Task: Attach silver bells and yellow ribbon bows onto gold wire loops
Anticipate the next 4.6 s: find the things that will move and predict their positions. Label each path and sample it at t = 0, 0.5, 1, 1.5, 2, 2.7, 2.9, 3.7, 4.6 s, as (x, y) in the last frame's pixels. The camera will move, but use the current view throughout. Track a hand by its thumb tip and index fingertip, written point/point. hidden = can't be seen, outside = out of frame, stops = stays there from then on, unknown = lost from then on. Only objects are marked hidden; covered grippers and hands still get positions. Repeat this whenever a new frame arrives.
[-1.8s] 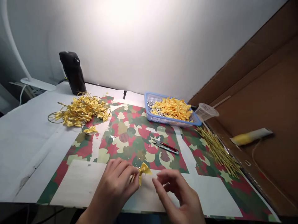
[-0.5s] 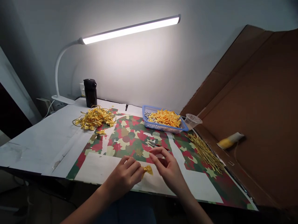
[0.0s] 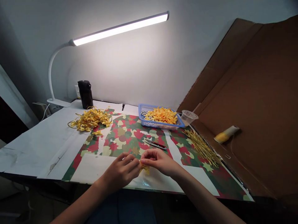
yellow ribbon bow with silver bell and gold wire loop: (145, 167) (146, 166) (146, 166) (142, 167) (143, 166) (145, 167) (144, 170) (143, 170) (140, 161)
left hand: (139, 164)/(141, 166) (140, 162)/(140, 166) (141, 165)/(142, 168) (140, 173)/(142, 162) (138, 170)/(141, 173) (141, 167)/(141, 172) (140, 167)/(141, 172) (138, 167)/(139, 172) (140, 156)/(146, 156)
right hand: (139, 160)/(142, 163) (144, 142)/(145, 146) (147, 142)/(147, 146) (146, 148)/(146, 151) (147, 149)/(147, 155) (150, 151)/(149, 158) (151, 151)/(150, 157) (149, 150)/(148, 156) (144, 142)/(143, 147)

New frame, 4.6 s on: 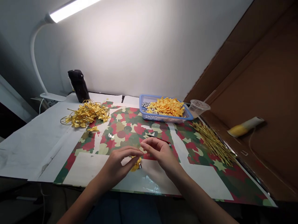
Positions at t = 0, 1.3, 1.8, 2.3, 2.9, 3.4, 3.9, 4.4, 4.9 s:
yellow ribbon bow with silver bell and gold wire loop: (137, 164) (138, 160) (133, 156) (138, 162) (138, 164) (137, 165) (137, 166) (137, 166) (139, 168)
metal thread snips: (159, 139) (153, 148) (154, 142) (155, 145) (155, 150) (154, 152) (157, 146) (156, 146) (151, 152)
left hand: (138, 157)/(145, 158) (136, 154)/(137, 146) (135, 147)/(135, 141) (142, 150)/(140, 144) (141, 153)/(141, 146) (140, 154)/(141, 146) (140, 153)/(141, 147) (140, 154)/(141, 147) (142, 156)/(143, 148)
right hand: (141, 142)/(141, 146) (154, 143)/(154, 147) (152, 144)/(148, 142) (151, 149)/(150, 149) (152, 151)/(150, 151) (154, 155)/(156, 154) (158, 149)/(151, 145) (157, 147)/(155, 149) (150, 153)/(149, 158)

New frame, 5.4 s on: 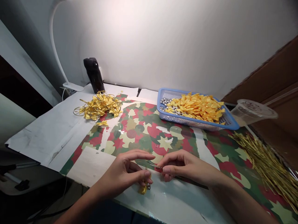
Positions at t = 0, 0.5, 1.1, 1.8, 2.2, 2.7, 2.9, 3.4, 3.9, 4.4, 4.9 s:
yellow ribbon bow with silver bell and gold wire loop: (144, 187) (144, 187) (144, 187) (142, 187) (143, 193) (144, 193) (144, 191) (147, 190) (152, 182) (150, 178) (152, 180)
metal thread snips: (160, 169) (160, 169) (161, 168) (170, 148) (171, 146) stops
left hand: (153, 173)/(156, 160) (153, 173)/(156, 160) (153, 173)/(156, 161) (152, 173)/(155, 152) (153, 180)/(159, 159) (152, 178)/(158, 160) (152, 177)/(152, 151) (154, 180)/(152, 148) (144, 171)/(153, 161) (127, 156)/(139, 136) (146, 170)/(152, 175)
right hand: (160, 169)/(157, 171) (161, 169)/(157, 172) (159, 168)/(158, 172) (166, 149)/(160, 145) (154, 152)/(153, 157) (171, 134)/(171, 138) (169, 148)/(165, 147) (155, 172)/(152, 177) (158, 167)/(152, 174) (157, 164)/(151, 169) (156, 166)/(151, 172)

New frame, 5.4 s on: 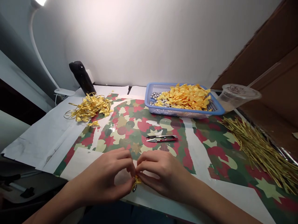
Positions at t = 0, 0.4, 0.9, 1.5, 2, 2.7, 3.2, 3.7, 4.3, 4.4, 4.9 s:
yellow ribbon bow with silver bell and gold wire loop: (136, 181) (136, 179) (137, 171) (137, 159) (138, 156) (139, 147) (139, 150) (138, 149) (137, 150) (137, 151) (133, 156)
left hand: (131, 176)/(134, 180) (134, 175)/(132, 182) (141, 165)/(135, 173) (140, 156)/(137, 163) (137, 153)/(140, 161) (141, 179)/(144, 153) (131, 163)/(138, 151) (141, 150)/(131, 170) (141, 153)/(127, 172) (140, 154)/(129, 171) (137, 161)/(121, 176)
right hand: (139, 170)/(138, 177) (140, 170)/(139, 176) (142, 161)/(142, 170) (143, 158)/(142, 166) (144, 156)/(139, 162) (147, 152)/(143, 157) (144, 151)/(143, 156) (144, 153)/(142, 158) (143, 153)/(141, 158) (142, 154)/(140, 159) (142, 158)/(139, 162)

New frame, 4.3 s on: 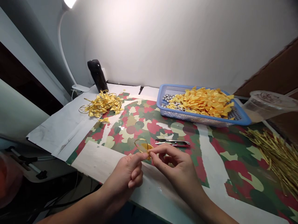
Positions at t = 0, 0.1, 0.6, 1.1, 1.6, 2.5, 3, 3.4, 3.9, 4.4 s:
yellow ribbon bow with silver bell and gold wire loop: (146, 149) (146, 150) (142, 155) (144, 154) (145, 153) stops
left hand: (150, 153)/(135, 170) (149, 153)/(137, 168) (146, 160)/(128, 172) (143, 155)/(141, 158) (141, 157)/(143, 158) (137, 156)/(140, 157) (137, 150)/(139, 156) (138, 152)/(140, 157) (136, 150)/(140, 156) (145, 154)/(150, 149)
right hand: (152, 153)/(149, 158) (151, 154)/(148, 159) (151, 158)/(147, 162) (150, 156)/(148, 160) (151, 153)/(148, 158) (152, 154)/(151, 154) (152, 146)/(148, 146) (151, 150)/(150, 151) (153, 149)/(153, 152) (156, 152)/(154, 155)

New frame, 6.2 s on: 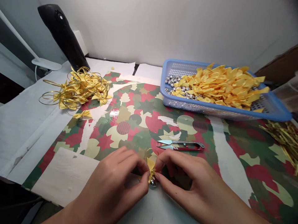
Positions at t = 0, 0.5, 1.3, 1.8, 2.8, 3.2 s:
yellow ribbon bow with silver bell and gold wire loop: (152, 170) (152, 168) (151, 171) (151, 178) (151, 184) (151, 184)
left hand: (142, 170)/(145, 178) (145, 172)/(149, 180) (141, 171)/(144, 180) (138, 172)/(141, 182) (138, 178)/(142, 190) (138, 178)/(143, 190)
right hand: (161, 171)/(159, 178) (163, 174)/(154, 176) (162, 174)/(155, 178) (163, 183)/(152, 184) (164, 190)/(152, 182) (168, 190)/(153, 184)

